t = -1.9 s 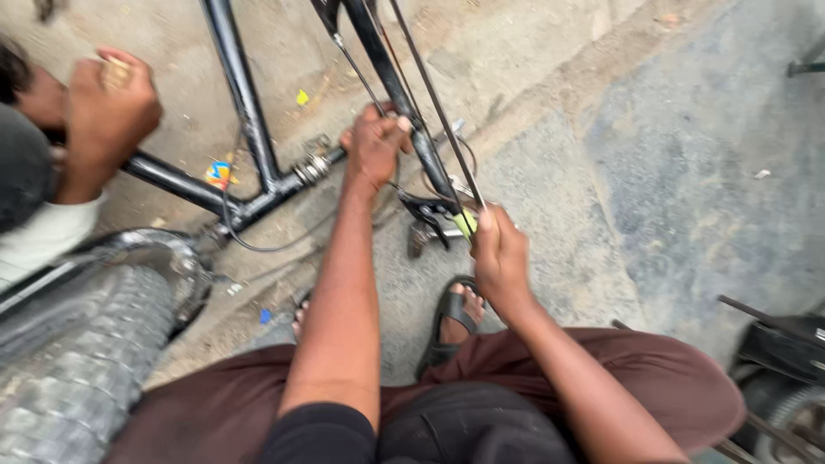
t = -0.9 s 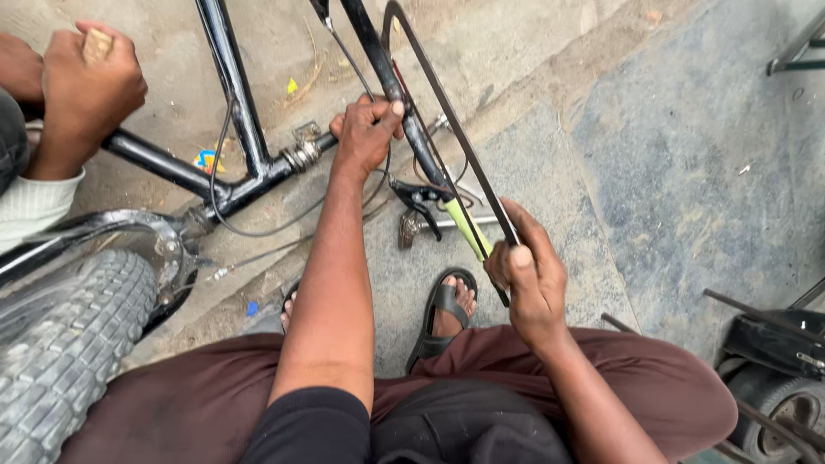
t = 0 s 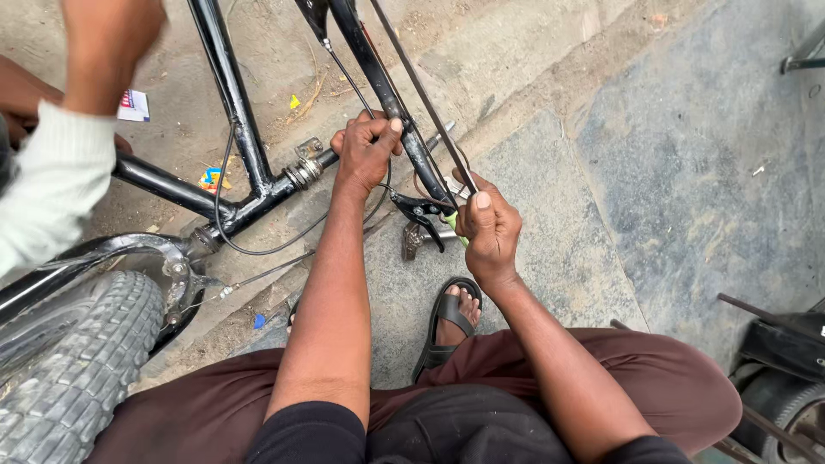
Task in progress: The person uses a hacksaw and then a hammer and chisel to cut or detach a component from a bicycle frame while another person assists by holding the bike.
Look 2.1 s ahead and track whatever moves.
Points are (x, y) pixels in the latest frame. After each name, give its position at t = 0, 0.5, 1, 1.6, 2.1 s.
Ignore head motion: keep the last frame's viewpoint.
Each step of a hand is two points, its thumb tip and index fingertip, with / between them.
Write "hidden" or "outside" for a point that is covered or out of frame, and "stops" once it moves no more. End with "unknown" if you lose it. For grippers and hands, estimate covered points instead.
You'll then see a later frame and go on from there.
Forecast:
hacksaw with dark metal frame: (419, 101) (414, 73) (414, 71) (444, 151) (438, 143)
right hand: (483, 201)/(461, 183) (468, 191)/(459, 171) (471, 172)/(453, 161) (499, 231)/(479, 209) (495, 227)/(475, 206)

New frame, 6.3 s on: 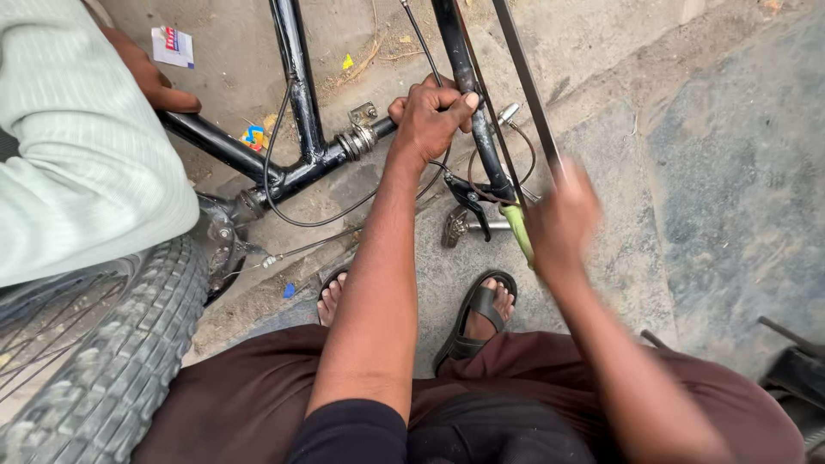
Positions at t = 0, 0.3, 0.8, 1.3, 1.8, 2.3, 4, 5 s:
hacksaw with dark metal frame: (518, 93) (528, 153) (529, 154) (517, 152) (518, 149) (507, 97) (518, 140) (498, 78)
right hand: (563, 183)/(547, 191) (574, 259)/(551, 231) (600, 292)/(581, 255) (563, 246)/(556, 215) (569, 229)/(565, 197) (553, 208)/(546, 177) (578, 238)/(565, 208) (535, 196)/(538, 181)

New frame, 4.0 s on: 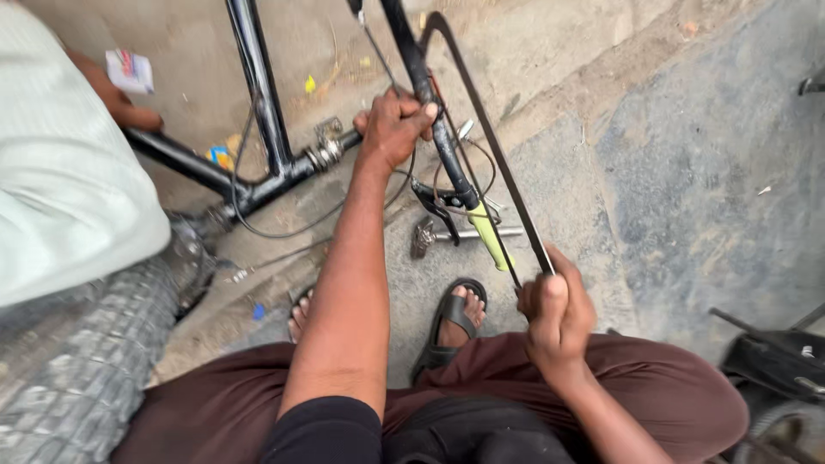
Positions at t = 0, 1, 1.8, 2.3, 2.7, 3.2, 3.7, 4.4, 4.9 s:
hacksaw with dark metal frame: (485, 157) (464, 102) (487, 162) (487, 161) (489, 172) (491, 173) (474, 100) (468, 76) (480, 135)
right hand: (543, 246)/(531, 219) (503, 208)/(505, 195) (540, 253)/(535, 223) (544, 267)/(536, 238) (535, 252)/(529, 225) (542, 278)/(539, 253) (512, 213)/(510, 188) (523, 197)/(516, 176) (537, 225)/(530, 201)

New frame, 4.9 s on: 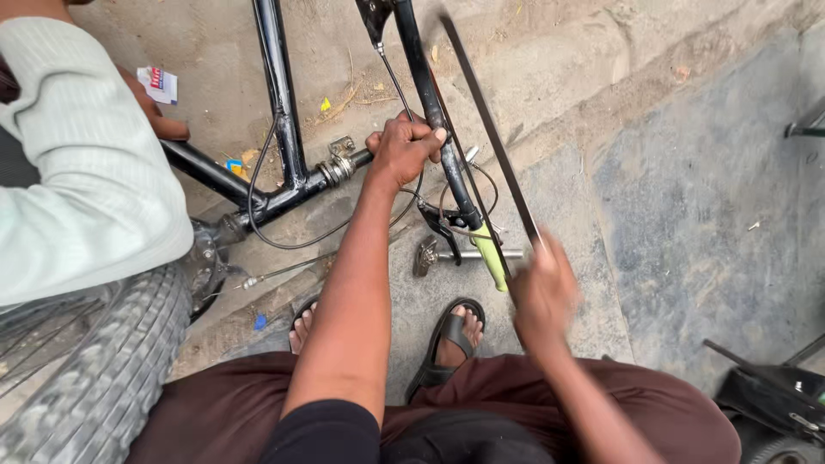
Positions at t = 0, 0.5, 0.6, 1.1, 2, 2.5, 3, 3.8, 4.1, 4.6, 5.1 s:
hacksaw with dark metal frame: (483, 144) (488, 168) (481, 159) (470, 101) (478, 139) (468, 113) (452, 79) (477, 101) (476, 64) (532, 108) (543, 139)
left hand: (447, 133)/(436, 148) (444, 130)/(435, 145) (445, 135)/(435, 151) (443, 134)/(434, 151) (441, 132)/(433, 150) (443, 133)/(434, 148) (442, 133)/(433, 152) (439, 135)/(430, 151) (437, 129)/(429, 148) (428, 133)/(423, 149) (422, 130)/(424, 148)
right hand: (538, 232)/(531, 209) (534, 258)/(529, 231) (521, 250)/(520, 224) (505, 208)/(504, 181) (521, 248)/(514, 227) (502, 221)/(489, 223) (503, 187)/(493, 204) (520, 204)/(502, 225) (507, 159)/(482, 177) (594, 197)/(548, 206) (570, 213)/(526, 219)

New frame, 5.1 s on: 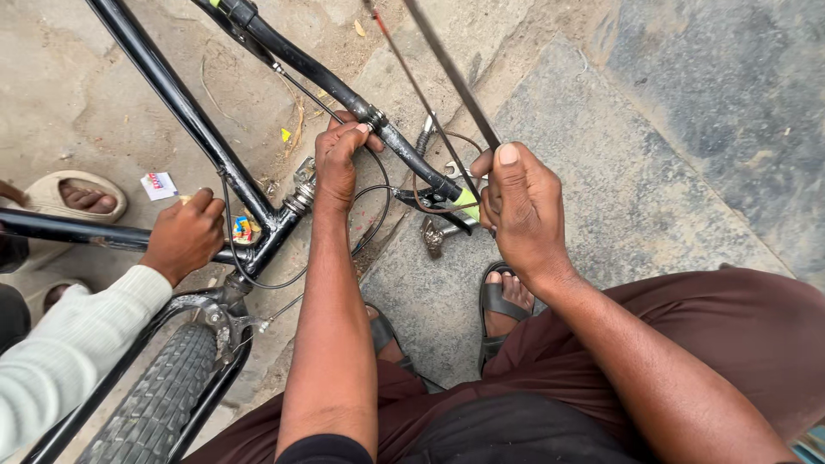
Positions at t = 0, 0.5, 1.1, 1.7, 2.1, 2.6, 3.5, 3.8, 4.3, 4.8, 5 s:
hacksaw with dark metal frame: (441, 84) (398, 92) (372, 99) (405, 155) (396, 151) (367, 100) (409, 142) (366, 87) (332, 76) (349, 65) (409, 138)
left hand: (363, 132)/(379, 146) (360, 129)/(371, 144) (365, 124)/(368, 142) (373, 120)/(376, 142) (375, 119)/(375, 142) (373, 118)/(374, 141) (377, 121)/(377, 142) (377, 127)/(375, 144) (378, 127)/(378, 143) stops
right hand: (511, 148)/(478, 175) (477, 185)/(457, 206) (465, 192)/(450, 211) (504, 262)/(497, 280) (495, 241)/(488, 259) (468, 184)/(459, 212) (519, 246)/(510, 270) (477, 190)/(477, 221) (434, 159)/(435, 181) (447, 157)/(450, 183) (497, 213)/(491, 230)

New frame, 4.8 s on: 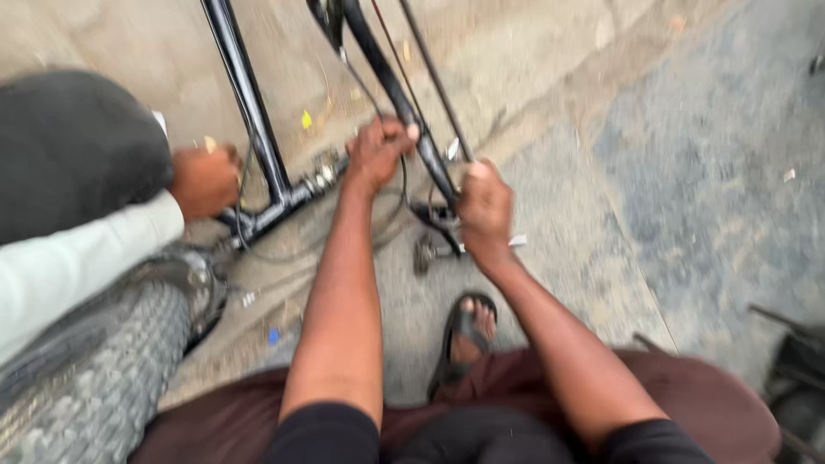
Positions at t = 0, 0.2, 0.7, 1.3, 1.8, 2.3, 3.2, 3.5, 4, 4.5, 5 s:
hacksaw with dark metal frame: (425, 80) (455, 160) (441, 132) (423, 83) (423, 83) (419, 87) (456, 162) (437, 119) (462, 173) (458, 159) (459, 155)
left hand: (418, 141)/(409, 153) (418, 144)/(409, 159) (420, 139)/(412, 156) (423, 144)/(412, 159) (419, 140)/(416, 155) (410, 143)/(403, 139) (407, 154)/(408, 133) (414, 149)/(413, 140) (408, 154)/(412, 137) (405, 145)/(406, 142) (415, 148)/(409, 155)
right hand: (487, 187)/(478, 210) (520, 247)/(503, 261) (507, 226)/(493, 252) (484, 182)/(480, 207) (476, 158)/(469, 185) (462, 150)/(458, 178) (514, 226)/(499, 256) (488, 210)/(482, 236) (528, 256)/(514, 284) (514, 245)/(510, 264) (517, 259)/(514, 261)

